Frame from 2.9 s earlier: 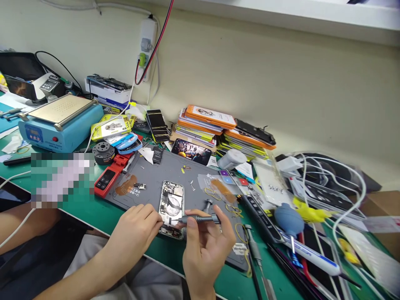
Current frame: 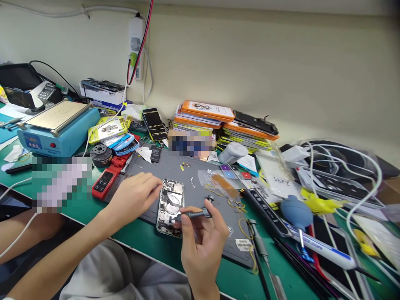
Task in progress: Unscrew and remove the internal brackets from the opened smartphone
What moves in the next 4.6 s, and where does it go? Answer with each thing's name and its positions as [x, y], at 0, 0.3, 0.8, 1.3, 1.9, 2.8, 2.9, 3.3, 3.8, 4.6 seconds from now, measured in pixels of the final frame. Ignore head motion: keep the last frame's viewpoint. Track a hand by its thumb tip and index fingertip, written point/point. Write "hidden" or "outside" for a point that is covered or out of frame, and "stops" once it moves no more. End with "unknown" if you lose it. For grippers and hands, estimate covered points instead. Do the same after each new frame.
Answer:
gray precision screwdriver: [194, 215] [189, 215] [190, 216] [194, 213] [178, 206] [170, 211] [170, 210] [173, 208] [179, 208] [181, 217]
left hand: [160, 185]/[159, 188] [159, 203]/[160, 205] [159, 204]/[160, 205] [156, 202]/[158, 205] [156, 200]/[157, 203] [155, 199]/[157, 203] [155, 200]/[156, 203] [157, 202]/[158, 203] [161, 209]/[159, 211] [157, 201]/[156, 205]
right hand: [184, 217]/[203, 202] [180, 217]/[197, 202] [180, 218]/[198, 202] [184, 214]/[205, 200] [172, 211]/[185, 194] [165, 212]/[167, 195] [172, 213]/[168, 193] [169, 212]/[178, 194] [173, 213]/[187, 198] [174, 211]/[173, 207]

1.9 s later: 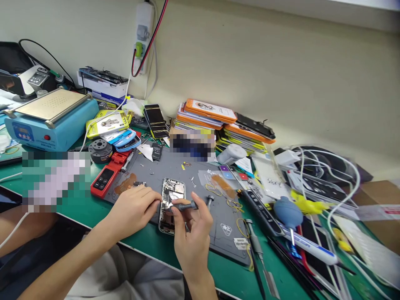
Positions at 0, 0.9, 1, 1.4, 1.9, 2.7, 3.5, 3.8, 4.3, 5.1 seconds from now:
gray precision screwdriver: [184, 207] [176, 212] [176, 211] [179, 208] [185, 208] [185, 217] [180, 217] [180, 215] stops
left hand: [159, 199]/[160, 202] [158, 199]/[158, 202] [158, 199]/[158, 202] [160, 201]/[160, 202] [164, 209]/[161, 210] [159, 200]/[158, 205] [161, 205]/[159, 211] stops
right hand: [176, 210]/[192, 194] [169, 212]/[175, 195] [176, 214]/[176, 193] [173, 212]/[186, 195] [177, 213]/[194, 198] [179, 211]/[177, 207] [167, 211]/[167, 219] stops

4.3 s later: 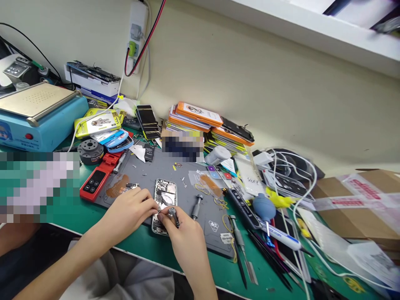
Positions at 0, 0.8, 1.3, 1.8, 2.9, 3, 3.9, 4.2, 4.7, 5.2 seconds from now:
gray precision screwdriver: [173, 215] [174, 215] [175, 216] [228, 217] [209, 212] [216, 219] [200, 207] [191, 203] [212, 214] [220, 214]
left hand: [155, 207]/[152, 212] [155, 208]/[152, 212] [156, 208]/[152, 211] [154, 202]/[151, 208] [151, 200]/[147, 206] [151, 200]/[147, 206] [151, 199]/[147, 207] [151, 202]/[148, 210] stops
right hand: [163, 212]/[160, 218] [163, 211]/[161, 219] [163, 212]/[160, 217] [229, 220]/[229, 203] [200, 201]/[197, 198] [208, 209]/[205, 200] [200, 208]/[197, 202] [195, 210]/[191, 199] [202, 211]/[205, 206] [208, 216]/[213, 204]

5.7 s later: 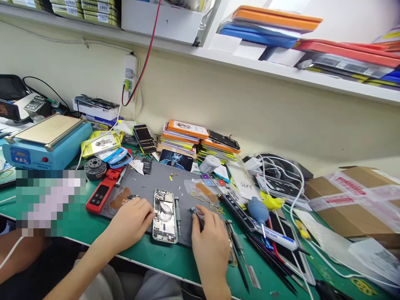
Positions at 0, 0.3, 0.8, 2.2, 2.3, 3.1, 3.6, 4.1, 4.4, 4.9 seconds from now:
gray precision screwdriver: [198, 213] [193, 209] [184, 217] [185, 212] stops
gray precision screwdriver: [121, 177] [121, 177] [121, 177] [191, 196] [190, 205] [177, 221] [176, 226] [171, 227] stops
right hand: [198, 215]/[195, 209] [194, 209]/[188, 203] [193, 211]/[188, 204] [197, 188]/[199, 183] [195, 197]/[197, 190] [172, 225]/[180, 209] [168, 224]/[173, 212] [169, 228]/[171, 214] [173, 229]/[169, 213] [177, 231]/[174, 212]

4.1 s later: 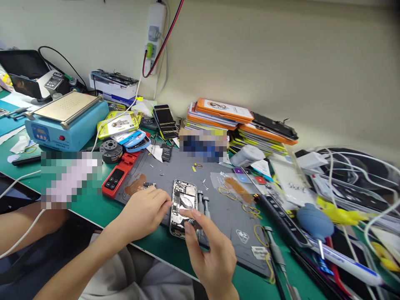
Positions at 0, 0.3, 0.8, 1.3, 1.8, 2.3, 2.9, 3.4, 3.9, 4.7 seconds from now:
gray precision screwdriver: [193, 225] [194, 223] [193, 223] [194, 221] [198, 219] [205, 218] [226, 219] [229, 217] stops
left hand: [170, 201]/[166, 208] [171, 200]/[167, 207] [172, 201]/[167, 207] [174, 204]/[168, 208] [180, 212]/[171, 213] [181, 221]/[175, 218] [178, 211]/[169, 210] [177, 218]/[171, 216] [184, 221]/[183, 226] [186, 222]/[179, 223]
right hand: [188, 223]/[194, 210] [193, 225]/[192, 209] [198, 228]/[199, 209] [196, 227]/[203, 209] [191, 221]/[208, 206] [199, 222]/[215, 207] [221, 218]/[250, 208] [226, 215]/[247, 204] [232, 214]/[250, 204] [231, 214]/[246, 202]

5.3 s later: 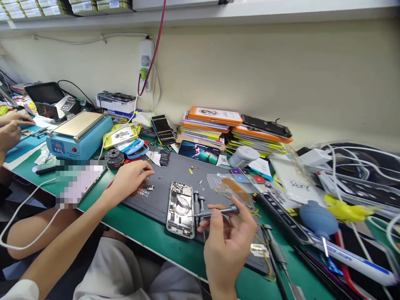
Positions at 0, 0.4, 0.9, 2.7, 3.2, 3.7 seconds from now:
left hand: [151, 169]/[149, 174] [151, 173]/[149, 177] [149, 173]/[147, 177] [143, 170]/[146, 176] [136, 184]/[139, 184] [160, 175]/[159, 176]

